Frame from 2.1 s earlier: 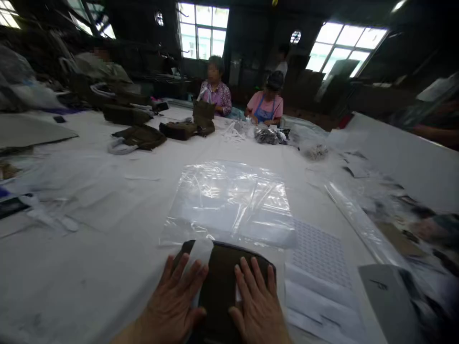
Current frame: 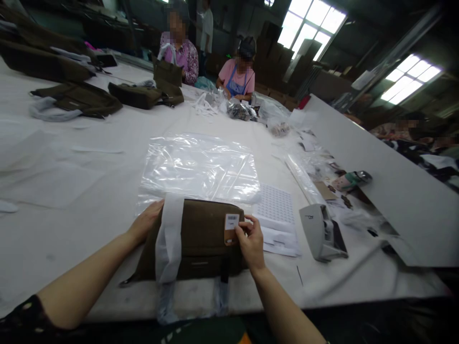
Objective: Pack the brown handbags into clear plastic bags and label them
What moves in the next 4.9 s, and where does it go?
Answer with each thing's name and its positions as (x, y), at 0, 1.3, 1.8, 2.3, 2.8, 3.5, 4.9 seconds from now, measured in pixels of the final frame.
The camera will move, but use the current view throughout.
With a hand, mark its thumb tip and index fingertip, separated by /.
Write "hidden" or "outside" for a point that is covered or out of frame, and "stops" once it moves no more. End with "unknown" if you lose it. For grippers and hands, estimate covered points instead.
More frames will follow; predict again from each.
clear plastic bag: (201, 170) (201, 169) (202, 170) (204, 168) (205, 167) (206, 179) hidden
left hand: (168, 217)/(172, 205) (163, 205)/(167, 208) (165, 207)/(169, 208) unknown
right hand: (239, 228)/(238, 220) (227, 189)/(228, 191) (211, 189)/(206, 188) (232, 202)/(227, 187) (233, 186)/(232, 187) (251, 202)/(251, 208) unknown

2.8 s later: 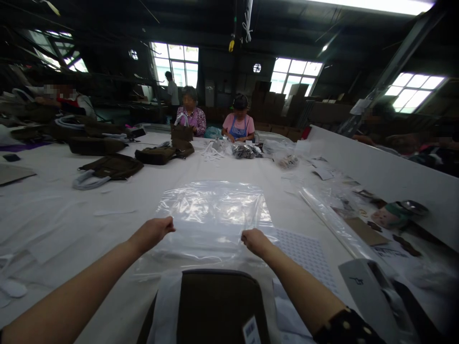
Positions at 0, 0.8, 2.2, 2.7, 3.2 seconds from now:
brown handbag: (209, 311) (209, 311) hidden hidden outside
clear plastic bag: (212, 222) (213, 237) hidden hidden (222, 328)
left hand: (172, 229)/(169, 232) (156, 242)/(150, 249) unknown
right hand: (245, 241)/(244, 243) (270, 264)/(271, 273) unknown

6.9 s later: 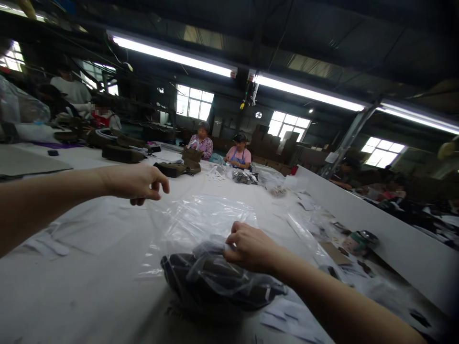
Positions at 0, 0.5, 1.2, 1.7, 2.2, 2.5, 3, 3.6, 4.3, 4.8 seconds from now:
brown handbag: (217, 282) (209, 280) (209, 278) (213, 236) (207, 251) (204, 260) stops
clear plastic bag: (212, 260) (213, 255) (213, 249) (219, 219) (210, 266) (204, 280) (199, 275) (195, 289) (206, 271) (206, 271)
left hand: (164, 194)/(166, 196) (153, 189)/(154, 185) (135, 221)/(154, 203) (171, 166)/(173, 171) (162, 286)/(162, 301) (133, 338)/(144, 336) (141, 316)/(146, 323) outside/(237, 317) (274, 311)/(267, 304) (281, 322)/(277, 316)
right hand: (226, 250)/(232, 252) (240, 227)/(251, 241) (278, 225)/(271, 217) (284, 184)/(281, 190) (264, 290)/(261, 305) (240, 343)/(236, 305) outside outside (287, 328)/(282, 316) (293, 328)/(290, 318)

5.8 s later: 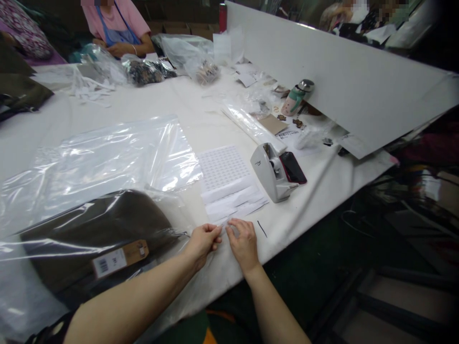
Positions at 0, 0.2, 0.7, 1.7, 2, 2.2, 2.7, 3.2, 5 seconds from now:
brown handbag: (85, 248) (85, 248) (85, 248) (85, 248) (85, 248) (85, 248) (85, 248) (85, 248) outside
clear plastic bag: (92, 260) (92, 260) (92, 260) (92, 260) (92, 260) (92, 260) (92, 260) (92, 260) outside
small white label sticker: hidden hidden hidden (232, 237) (232, 239) (225, 253) outside outside hidden
left hand: (225, 224)/(218, 230) (226, 228)/(218, 225) (232, 229)/(228, 234) (229, 228)/(228, 237) (233, 225)/(231, 238) (229, 234)/(226, 230) outside outside unknown
right hand: (229, 227)/(227, 222) (228, 230)/(227, 225) (233, 237)/(229, 240) (236, 242)/(234, 251) (235, 245)/(232, 249) (225, 255)/(226, 256) unknown

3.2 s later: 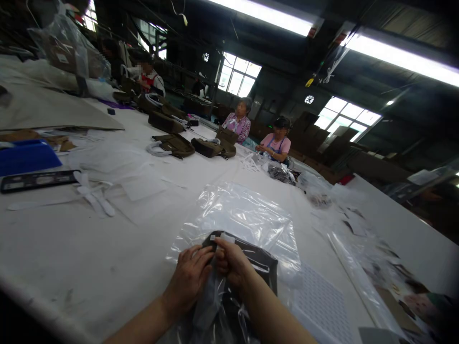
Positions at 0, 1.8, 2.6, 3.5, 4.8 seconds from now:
brown handbag: (237, 277) (252, 307) (254, 255) (240, 270) hidden
clear plastic bag: (231, 291) (253, 285) (267, 238) (226, 294) hidden
left hand: (209, 266)/(215, 253) (202, 248)/(216, 222) (225, 160)/(225, 168) (163, 343)/outside unknown

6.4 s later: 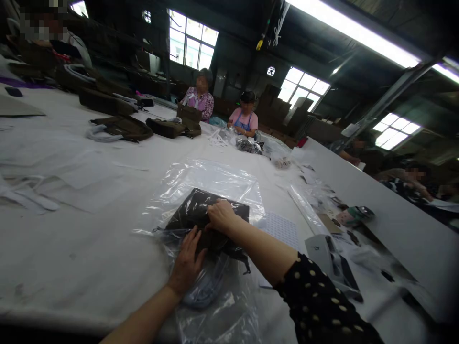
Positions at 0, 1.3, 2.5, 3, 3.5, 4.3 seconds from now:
brown handbag: (208, 225) (212, 239) hidden hidden (213, 234) (209, 237)
piece of clear tape: hidden hidden hidden (356, 281) (342, 272) (221, 221)
left hand: (203, 249)/(201, 231) (164, 278)/(161, 292) unknown
right hand: (205, 227)/(211, 214) (229, 279)/(232, 266) (339, 264)/(335, 261) (365, 281)/(366, 282) (340, 273)/(344, 285) (220, 223)/(227, 204)

